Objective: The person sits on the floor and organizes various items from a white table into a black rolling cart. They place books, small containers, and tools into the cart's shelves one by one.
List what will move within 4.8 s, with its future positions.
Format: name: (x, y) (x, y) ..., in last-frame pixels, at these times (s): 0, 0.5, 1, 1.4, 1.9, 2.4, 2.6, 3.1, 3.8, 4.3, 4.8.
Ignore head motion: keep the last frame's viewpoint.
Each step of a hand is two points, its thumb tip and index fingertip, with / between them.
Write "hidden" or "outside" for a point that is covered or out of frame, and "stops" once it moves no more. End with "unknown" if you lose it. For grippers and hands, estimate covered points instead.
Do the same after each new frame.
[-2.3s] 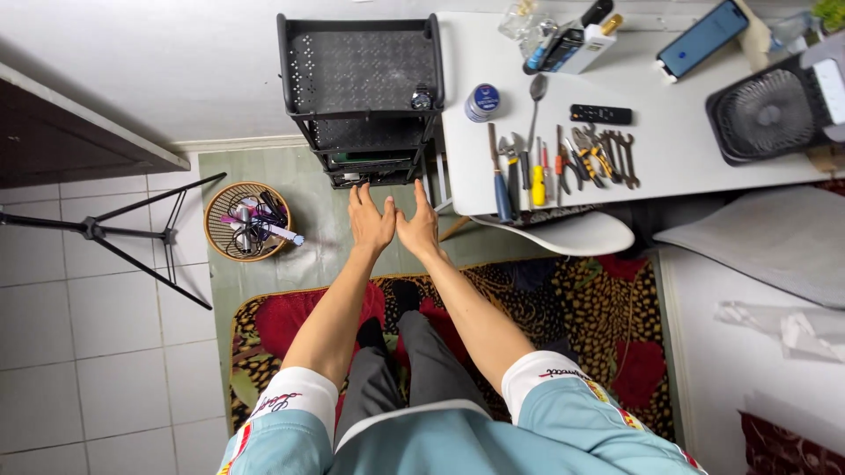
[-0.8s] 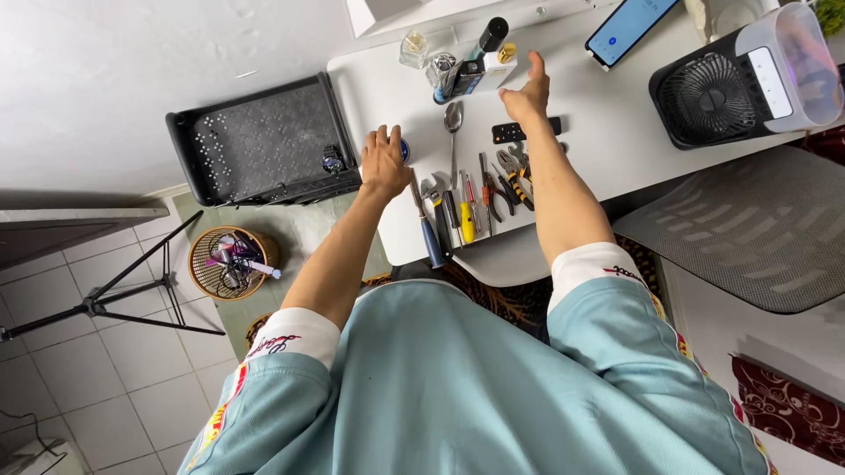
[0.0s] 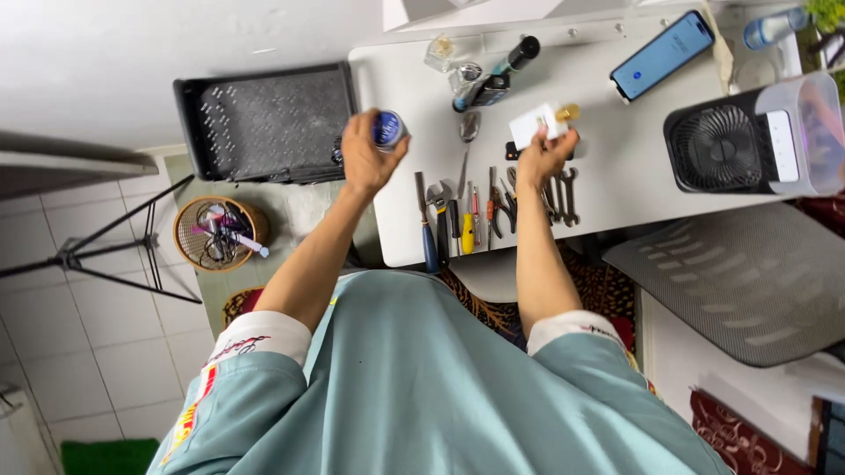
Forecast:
round blue-lidded pomade jar: (385, 129) (240, 155) (233, 166) (230, 166) (231, 167) (233, 164) (221, 164) stops
white perfume bottle with gold cap: (541, 125) (340, 181) (224, 139) (195, 128) (195, 134) stops
dark tube with blue cap: (470, 95) (470, 95) (470, 95) (470, 95) (470, 95) (470, 95) (470, 95) (471, 95) (473, 95) (406, 109) (272, 158)
black perfume bottle: (492, 90) (492, 90) (492, 90) (492, 90) (492, 90) (492, 90) (492, 90) (492, 90) (491, 98) (466, 108) (273, 117)
left hand: (407, 141)/(376, 111) (264, 166)/(228, 137) (254, 181)/(232, 151) (256, 187)/(236, 158) (270, 183)/(246, 167) (273, 181)/(245, 162) (283, 172)/(242, 147) (386, 167)/(357, 134) (466, 141)/(465, 99) (404, 112)/(392, 101) (271, 157)/(261, 152)
right hand: (540, 129)/(562, 123) (371, 185)/(379, 165) (273, 145)/(278, 124) (246, 137)/(247, 114) (242, 144)/(239, 123) (255, 154)/(238, 125) (270, 149)/(255, 103) (427, 134)/(445, 94) (491, 115)/(499, 89) (469, 120)/(480, 95) (290, 116)/(291, 95)

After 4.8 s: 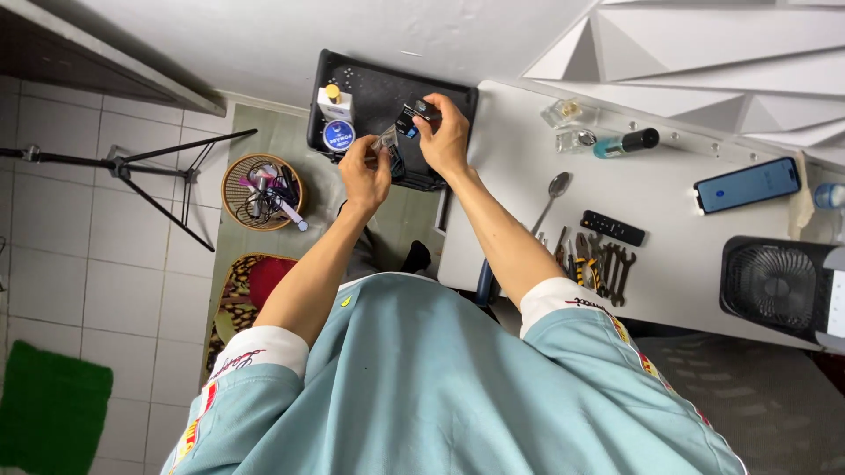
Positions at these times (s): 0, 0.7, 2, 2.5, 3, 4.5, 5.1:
dark tube with blue cap: (388, 148) (348, 153) (371, 142) (373, 142) (357, 133) stops
black perfume bottle: (415, 117) (365, 118) stops
square clear perfume bottle with gold cap: (564, 113) (564, 113) (564, 113) (564, 113) (564, 113) (516, 146) (441, 146)
clear perfume bottle with silver cap: (574, 140) (574, 140) (574, 140) (574, 140) (574, 140) (565, 151) (476, 147)
left hand: (384, 146)/(377, 138) (344, 154)/(334, 150) (360, 143)/(360, 130) (377, 162)/(377, 158) (462, 179)/(461, 160) (526, 108)/(525, 124) (438, 103)/(444, 113)
right hand: (414, 117)/(426, 100) (369, 130)/(374, 109) (376, 153)/(377, 141) (385, 159)/(387, 142) (485, 162)/(511, 144) (567, 146)/(578, 140) (465, 139)/(480, 123)

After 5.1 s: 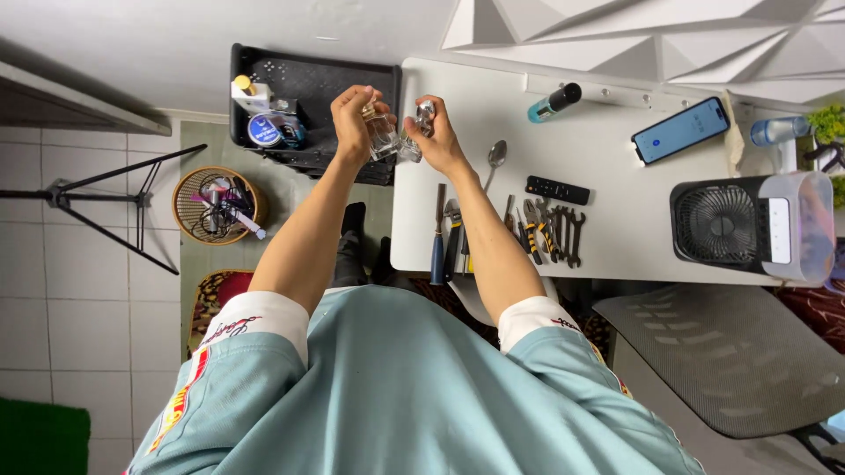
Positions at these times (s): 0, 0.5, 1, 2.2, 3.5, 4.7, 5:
square clear perfume bottle with gold cap: (380, 132) (290, 131) (277, 135) (331, 107) (321, 115) stops
clear perfume bottle with silver cap: (417, 128) (339, 126) (337, 136) (326, 141) (320, 142) (322, 133) (322, 133)
left hand: (370, 88)/(378, 98) (288, 91)/(295, 97) (276, 99)/(283, 99) (341, 157)/(316, 148) (342, 161)/(328, 165) (447, 177)/(443, 171) (463, 188)/(461, 186)
right hand: (405, 122)/(418, 104) (335, 138)/(339, 113) (333, 152)/(336, 126) (345, 126)/(347, 106) (355, 142)/(363, 131) (498, 147)/(528, 137) (542, 119)/(588, 102)

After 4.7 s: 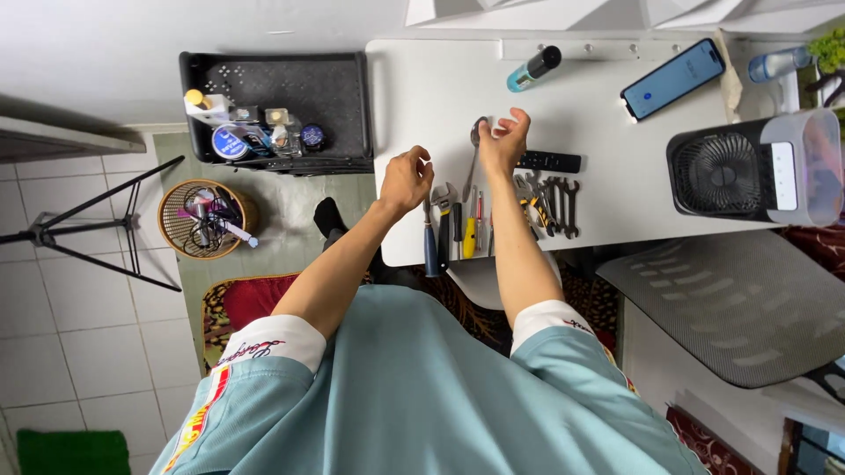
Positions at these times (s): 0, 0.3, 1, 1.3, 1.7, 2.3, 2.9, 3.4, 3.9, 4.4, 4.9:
teal spray bottle with black cap: (533, 69) (533, 69) (434, 66) (303, 53) (213, 71) (203, 92) (215, 76) stops
metal spoon: (474, 152) (474, 152) (474, 152) (474, 152) (474, 152) (474, 152) (474, 152) (482, 130) (485, 132) (312, 166) (244, 247)
left hand: (429, 166)/(425, 160) (449, 176)/(447, 173) (368, 120)/(363, 117) (284, 124)/(265, 107) (229, 128)/(184, 112) (241, 138)/(210, 125) (281, 142)/(273, 138) (408, 181)/(409, 173) (406, 182)/(405, 177) (325, 156)/(319, 150) (238, 264)/(244, 261)
right hand: (483, 126)/(513, 111) (527, 89)/(575, 64) (423, 68)/(438, 52) (305, 62)/(309, 26) (236, 91)/(217, 59) (239, 108)/(214, 84) (291, 93)/(250, 54) (445, 139)/(454, 127) (477, 155)/(479, 153) (341, 170)/(332, 164) (276, 229)/(271, 230)

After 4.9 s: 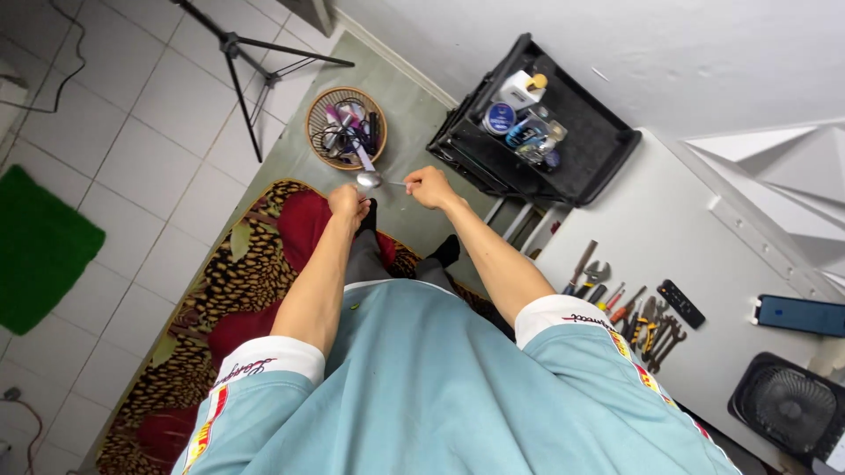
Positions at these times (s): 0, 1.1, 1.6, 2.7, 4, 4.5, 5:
chisel with blue handle: (580, 269) (580, 269) (580, 269) (556, 261) (460, 230) (480, 199) (511, 171)
adjustable wrench with black and yellow handle: (590, 281) (590, 281) (590, 281) (573, 282) (499, 245) (506, 208) hidden
left hand: (354, 184)/(358, 185) (403, 189)/(384, 159) (496, 234)/(498, 193) (543, 269)/(529, 255) (468, 236)/(455, 233) (489, 208)/(484, 205) (514, 168)/(511, 165)
right hand: (414, 185)/(406, 182) (403, 181)/(432, 153) (495, 230)/(537, 217) (543, 283)/(557, 282) (489, 249)/(491, 246) (496, 223)/(504, 210) (538, 181)/(540, 169)

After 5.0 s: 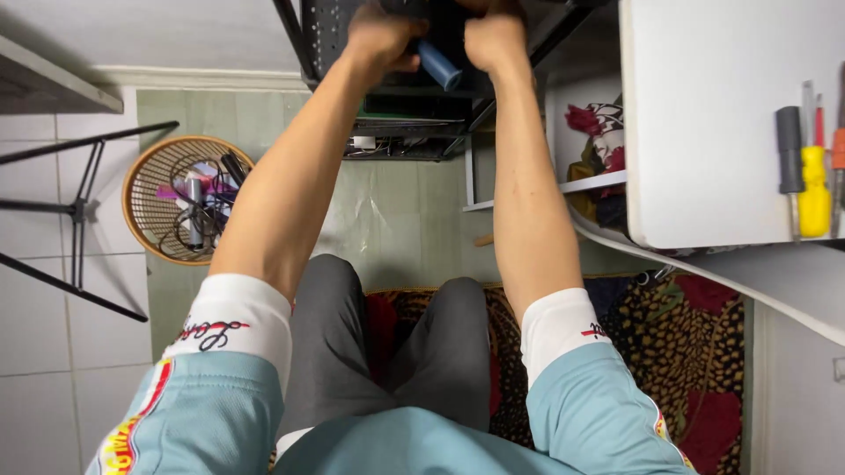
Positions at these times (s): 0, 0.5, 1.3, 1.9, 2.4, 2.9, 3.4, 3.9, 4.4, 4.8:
chisel with blue handle: (425, 53) (413, 58) outside stops
black-handled screwdriver: (790, 161) (790, 161) (790, 161) (790, 161) (790, 161) (790, 161) (790, 161) (790, 161) (642, 38) (579, 81)
yellow and red screwdrivers: (815, 178) (815, 178) (815, 178) (815, 178) (815, 178) (815, 178) (815, 178) (815, 178) (666, 79) (652, 56)
left hand: (421, 29)/(414, 33) (394, 28)/(380, 28) (414, 91)/(400, 60) (417, 129)/(413, 89) (417, 121)/(395, 46) (525, 189)/(468, 21) (610, 226)/(590, 128) (706, 119)/(675, 39) (695, 66)/(664, 67) (611, 65)/(576, 39)
right hand: (473, 23)/(462, 1) (436, 36)/(427, 19) (453, 59)/(468, 29) (438, 104)/(463, 77) (454, 102)/(479, 62) (665, 185)/(754, 102) (709, 218)/(762, 185) (750, 162)/(781, 130) (689, 141)/(711, 76) (684, 130)/(699, 59)

